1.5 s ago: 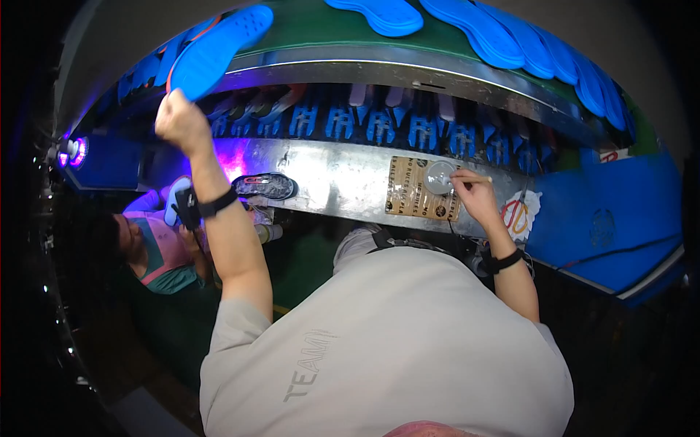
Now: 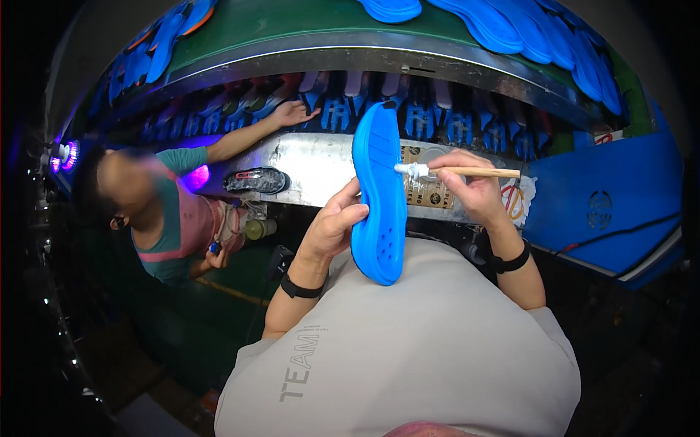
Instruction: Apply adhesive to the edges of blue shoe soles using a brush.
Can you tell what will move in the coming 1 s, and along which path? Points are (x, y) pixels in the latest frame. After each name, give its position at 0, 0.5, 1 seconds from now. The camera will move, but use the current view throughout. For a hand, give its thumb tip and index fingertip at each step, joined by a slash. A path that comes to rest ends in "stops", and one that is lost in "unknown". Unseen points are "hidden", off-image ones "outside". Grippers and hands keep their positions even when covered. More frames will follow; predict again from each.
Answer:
blue shoe sole: (378, 193) (374, 187) (370, 175)
wooden-handled glue brush: (459, 172) (457, 163) (464, 187)
left hand: (366, 209)/(381, 173) (362, 203)/(377, 165) (360, 196)/(369, 153)
right hand: (440, 177)/(432, 169) (439, 167)/(431, 157) (443, 196)/(436, 188)

